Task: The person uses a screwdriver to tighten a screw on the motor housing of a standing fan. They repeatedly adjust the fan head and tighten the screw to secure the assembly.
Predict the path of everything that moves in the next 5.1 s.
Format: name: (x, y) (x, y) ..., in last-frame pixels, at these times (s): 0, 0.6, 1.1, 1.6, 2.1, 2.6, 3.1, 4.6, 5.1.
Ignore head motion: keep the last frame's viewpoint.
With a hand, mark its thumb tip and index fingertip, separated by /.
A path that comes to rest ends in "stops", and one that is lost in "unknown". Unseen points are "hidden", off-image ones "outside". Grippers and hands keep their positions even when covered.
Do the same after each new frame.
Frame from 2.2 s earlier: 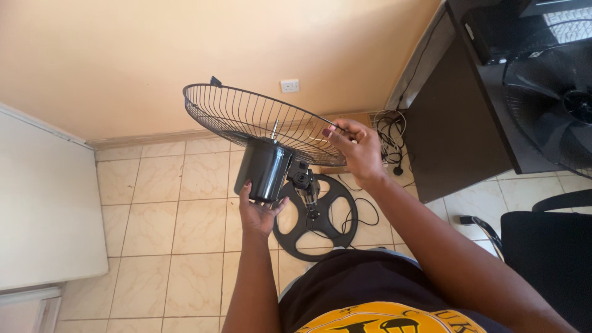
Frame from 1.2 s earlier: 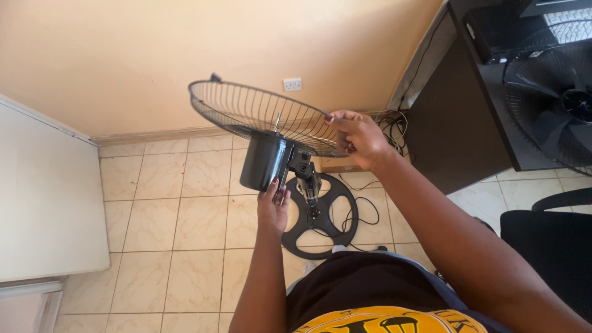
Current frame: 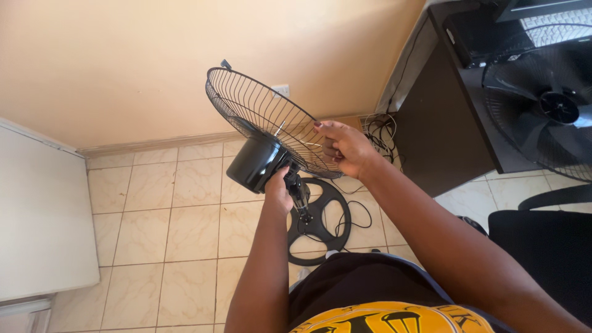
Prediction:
stubby black-handled screwdriver: hidden hidden hidden hidden hidden (312, 165) (302, 179) (302, 187) (303, 187)
left hand: (287, 166)/(289, 165) (259, 168)/(261, 168) (263, 183)/(265, 179) (224, 184)/(254, 186) (247, 179)/(245, 178) (251, 179)/(242, 182) (252, 179)/(250, 178) (247, 182)/(238, 187) (247, 182)/(238, 187)
right hand: (318, 127)/(323, 129) (320, 129)/(327, 133) (324, 125)/(326, 128) (333, 124)/(336, 129) (338, 121)/(339, 124) (317, 161)/(308, 155) (303, 170)/(300, 170) (299, 171)/(294, 185) (297, 172)/(297, 179)

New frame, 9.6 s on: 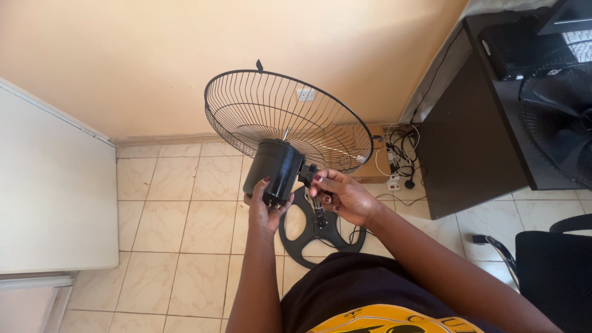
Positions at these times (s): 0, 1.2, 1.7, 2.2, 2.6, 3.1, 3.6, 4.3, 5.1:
stubby black-handled screwdriver: (326, 192) (325, 193) (327, 192) (326, 189) (327, 193) (330, 194) (331, 194) (332, 193) (356, 203)
right hand: (319, 177)/(319, 182) (318, 180)/(312, 182) (320, 176)/(313, 182) (326, 171)/(312, 184) (320, 179)/(317, 182) (323, 179)/(319, 178) (325, 176)/(317, 179) (325, 180)/(322, 176) (352, 189)/(352, 188)

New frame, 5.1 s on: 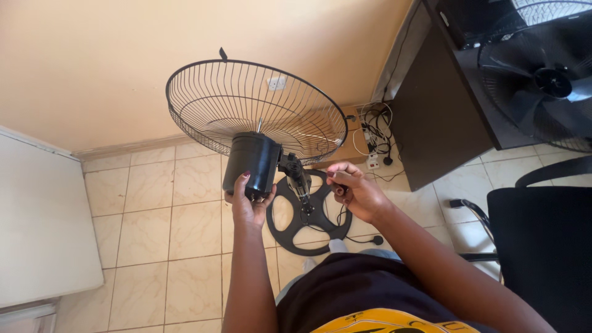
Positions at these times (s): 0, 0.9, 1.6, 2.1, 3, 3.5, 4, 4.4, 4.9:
black standing fan with wire grille: (256, 144) (255, 144) (256, 154) (248, 157) stops
stubby black-handled screwdriver: (339, 186) (337, 210) (329, 198) (319, 197) (307, 191) (306, 191) (306, 190) (309, 192) (312, 193)
left hand: (247, 176)/(234, 181) (245, 174)/(230, 181) (248, 184)/(244, 183) (240, 193)/(222, 196) (239, 206)/(246, 196) (239, 205)/(246, 195) (240, 204)/(242, 193) stops
right hand: (334, 173)/(334, 172) (332, 199)/(331, 197) (323, 189)/(323, 188) (311, 194)/(309, 191) (291, 195)/(291, 190) (290, 195)/(290, 189) (290, 195)/(290, 189) (295, 191)/(290, 187) (299, 193)/(291, 186)

